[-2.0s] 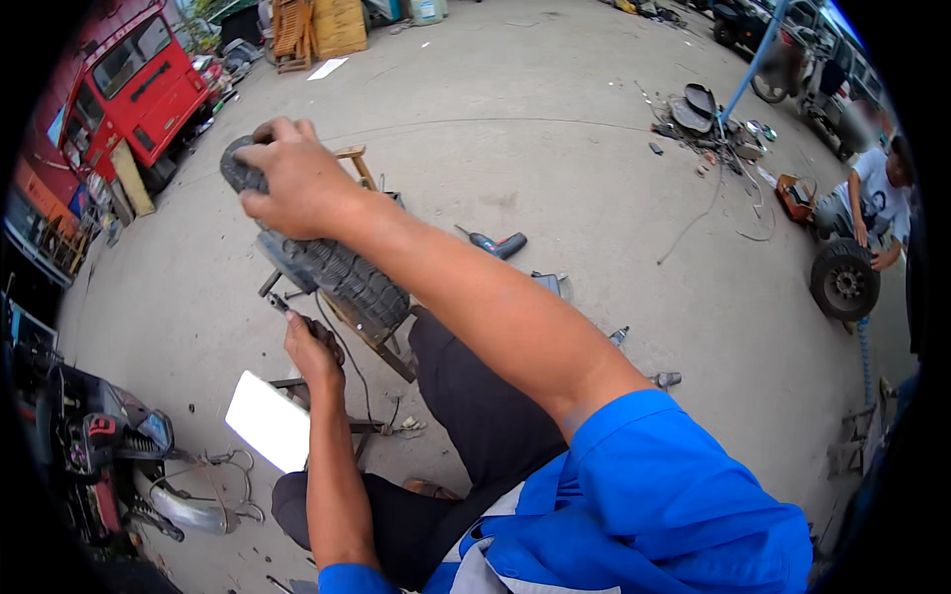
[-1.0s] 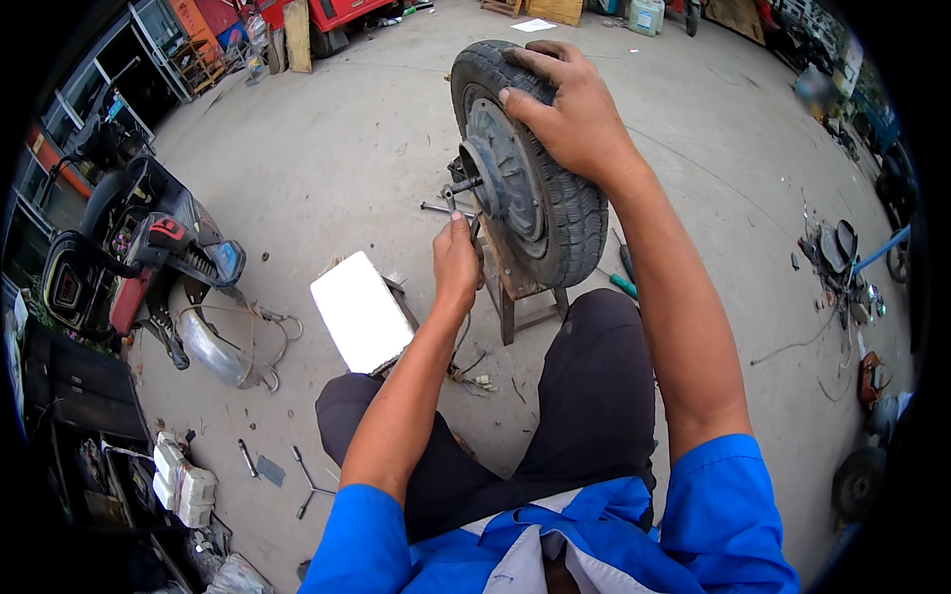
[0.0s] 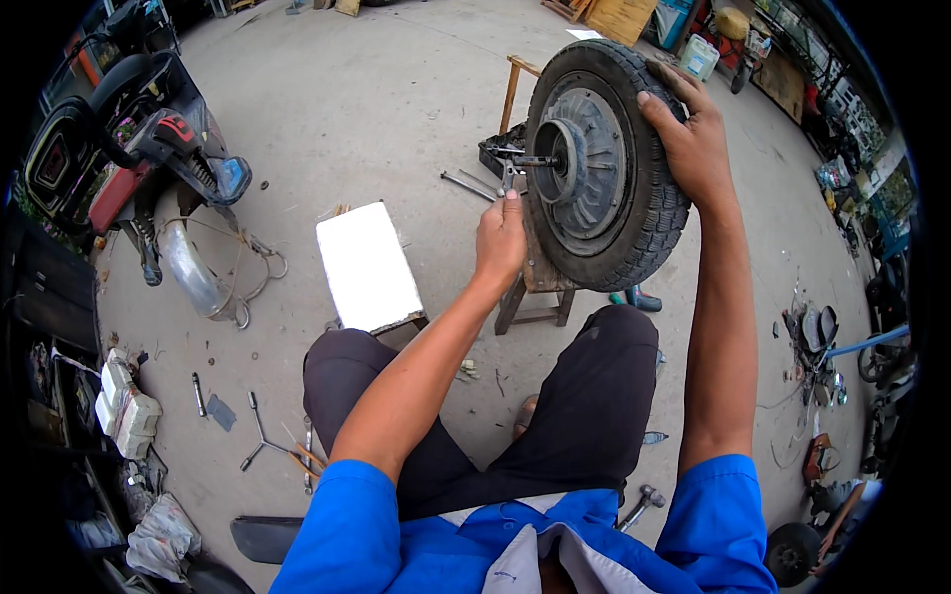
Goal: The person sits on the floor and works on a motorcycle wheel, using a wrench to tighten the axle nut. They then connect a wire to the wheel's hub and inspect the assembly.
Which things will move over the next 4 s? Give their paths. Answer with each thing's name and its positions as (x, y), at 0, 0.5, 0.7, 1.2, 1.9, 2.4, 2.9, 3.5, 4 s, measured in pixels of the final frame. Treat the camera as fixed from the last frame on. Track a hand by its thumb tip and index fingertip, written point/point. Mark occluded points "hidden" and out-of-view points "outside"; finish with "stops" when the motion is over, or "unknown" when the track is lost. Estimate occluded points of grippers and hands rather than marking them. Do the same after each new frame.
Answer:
silver adjustable wrench: (508, 181) (506, 180) (505, 179) (503, 181) (501, 184) (499, 185) (495, 184) (494, 184) (485, 175)
left hand: (510, 190)/(518, 219) (508, 189)/(516, 219) (507, 189)/(512, 220) (505, 191)/(510, 223) (501, 196)/(516, 226) (500, 193)/(505, 225) (497, 193)/(502, 225) (496, 193)/(502, 224) (485, 183)/(494, 217)

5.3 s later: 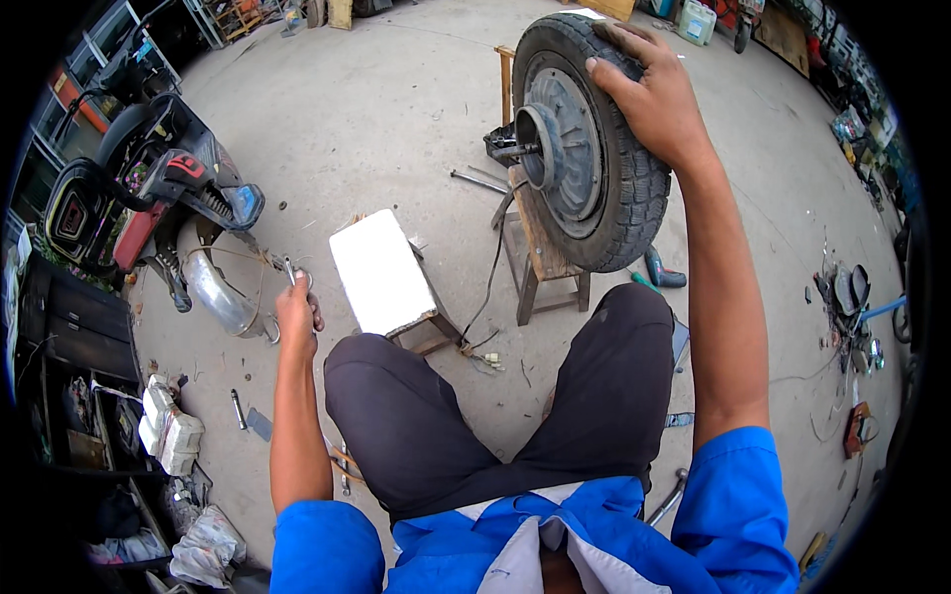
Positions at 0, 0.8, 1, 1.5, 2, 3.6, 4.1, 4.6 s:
hub motor wheel with black tire: (585, 146) (582, 143) (581, 143) (571, 153) hidden hidden hidden (608, 137)
silver adjustable wrench: (291, 275) (329, 289) (330, 292) (271, 317) (200, 455) hidden hidden hidden
white-topped wooden stool: (385, 276) (383, 275) (383, 275) (335, 297) (244, 409) (232, 524) outside outside
left hand: (300, 270)/(308, 294) (367, 282)/(370, 286) (370, 283)/(372, 285) (319, 297)/(323, 295) (211, 423)/(219, 404) (221, 558)/(213, 539) outside outside
right hand: (597, 61)/(608, 26) (609, 57)/(615, 26) (614, 55)/(618, 29) (588, 64)/(585, 33) unknown

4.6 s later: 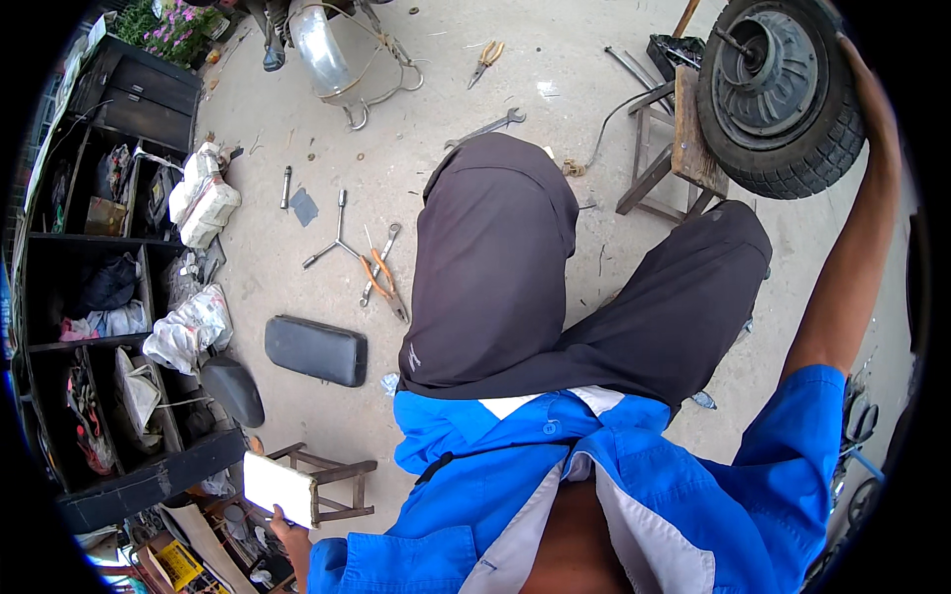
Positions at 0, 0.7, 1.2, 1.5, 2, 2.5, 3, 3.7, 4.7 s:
hub motor wheel with black tire: (777, 92) (785, 99) (784, 99) (781, 90) (777, 88) (782, 66) (781, 52) (791, 76) (771, 73)
silver adjustable wrench: hidden (231, 469) (298, 130) (500, 52) (610, 247) (620, 264) stops
white-topped wooden stool: (293, 487) (324, 482) hidden hidden hidden hidden hidden hidden hidden
black motor cable with connector: (603, 126) (603, 126) (603, 126) (603, 126) (603, 126) (649, 86) outside hidden hidden
left hand: (271, 503)/(279, 496) (242, 451)/(253, 465) (298, 145)/(306, 162) (488, 67)/(480, 83) (599, 251)/(585, 256) (622, 113)/(610, 120) (641, 2)/(632, 6) (692, 14)/(711, 45) (706, 29)/(694, 27)

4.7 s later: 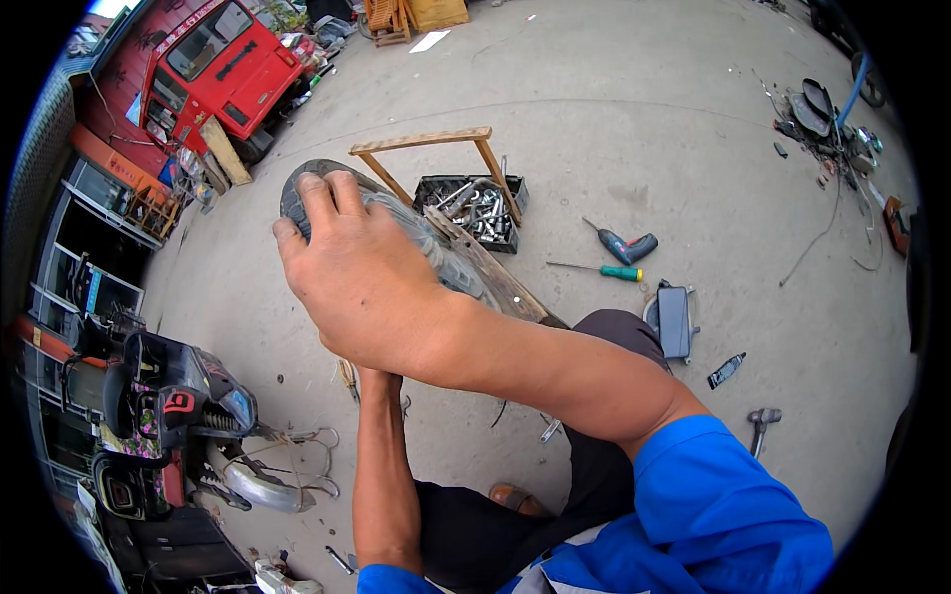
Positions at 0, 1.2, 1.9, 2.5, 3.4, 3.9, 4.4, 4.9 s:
hub motor wheel with black tire: (423, 245) (410, 268) (387, 281) (356, 305) (366, 444) (387, 459) (388, 470) (380, 483)
black motor cable with connector: hidden hidden hidden hidden (442, 367) (442, 367) (448, 392) (416, 355)
left hand: (370, 284)/(373, 275) (385, 339)/(390, 345) (383, 297)/(388, 314) (311, 318)/(326, 347) (345, 465)/(350, 477) (340, 462)/(354, 471) (347, 433)/(340, 434) (335, 470)/(324, 461)
right hand: (331, 281)/(305, 226) (316, 329)/(298, 243) (357, 308)/(340, 194) (299, 317)/(271, 208) (377, 480)/(371, 411) (382, 508)/(366, 446) (423, 420)/(438, 441) (418, 383)/(423, 391)

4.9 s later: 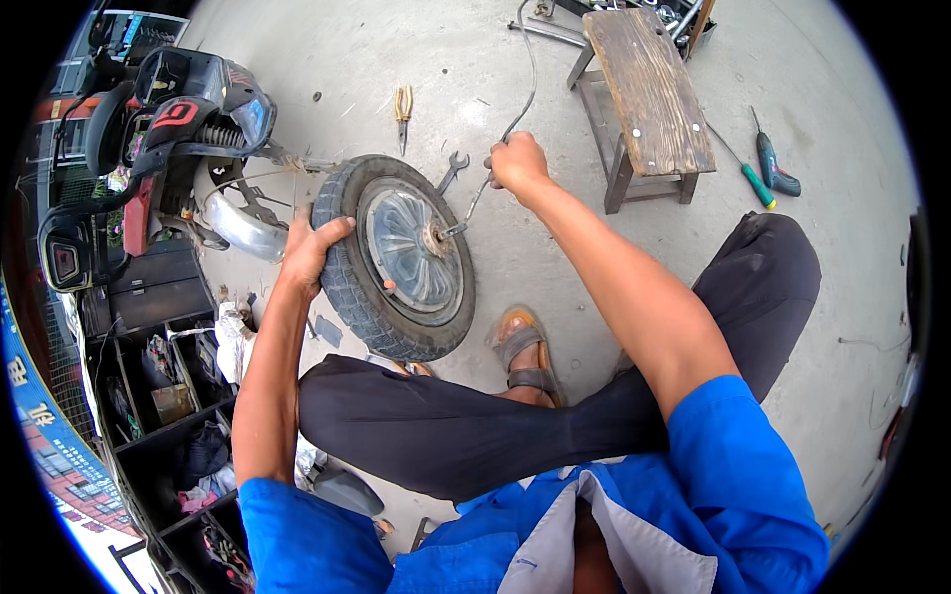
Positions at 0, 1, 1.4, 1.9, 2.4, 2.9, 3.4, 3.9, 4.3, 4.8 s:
hub motor wheel with black tire: (398, 255) (425, 254) (462, 256) (512, 240) (517, 239) (479, 237) stops
black motor cable with connector: (523, 113) (429, 90) (404, 98) (411, 100) (428, 92) (473, 85) (457, 88) stops
left hand: (348, 221)/(336, 204) (440, 221)/(385, 191) (456, 229)/(411, 201) (466, 298)/(502, 311) (472, 292)/(504, 291) (415, 278)/(417, 292) (394, 260)/(413, 273) stops
right hand: (497, 147)/(496, 159) (416, 130)/(425, 156) (395, 157)/(411, 171) (441, 142)/(452, 162) (462, 142)/(496, 145) (517, 169)/(528, 159) (493, 144)/(531, 145) (499, 143)/(535, 147) stops

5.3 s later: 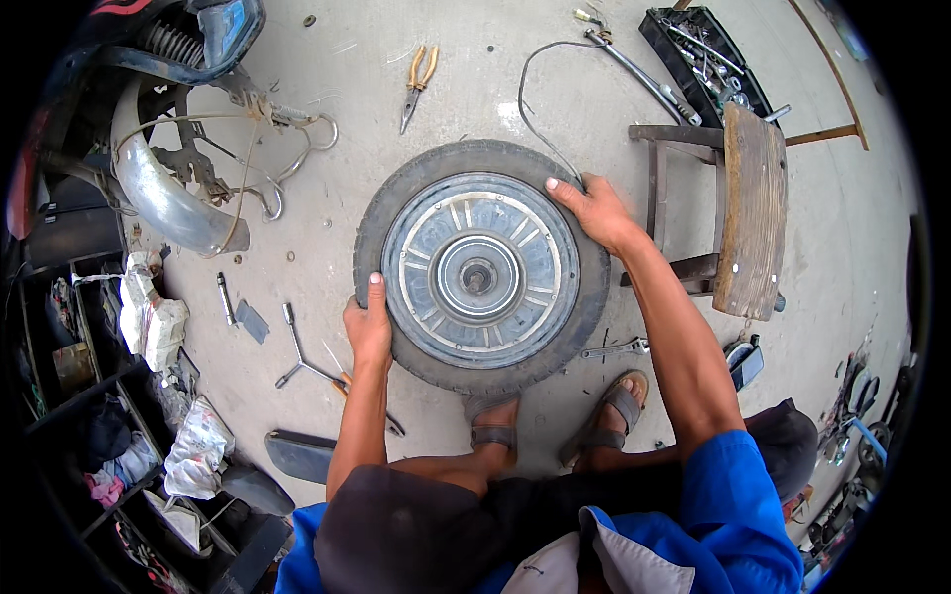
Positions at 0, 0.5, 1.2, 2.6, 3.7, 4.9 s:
hub motor wheel with black tire: (481, 267) (488, 271) (532, 261) (465, 254) (548, 226) (525, 250)
black motor cable with connector: (522, 92) (516, 92) (615, 184) (629, 94) hidden (625, 210)
left hand: (373, 277)/(377, 289) (375, 278)/(393, 294) (487, 325)/(523, 331) (488, 329)/(516, 344) (349, 427)/(347, 425) (394, 381)/(386, 366)
right hand: (549, 184)/(569, 195) (543, 180)/(574, 188) (537, 83)/(550, 101) (402, 111)/(440, 79) (527, 92)/(506, 58) (470, 76)/(487, 71)

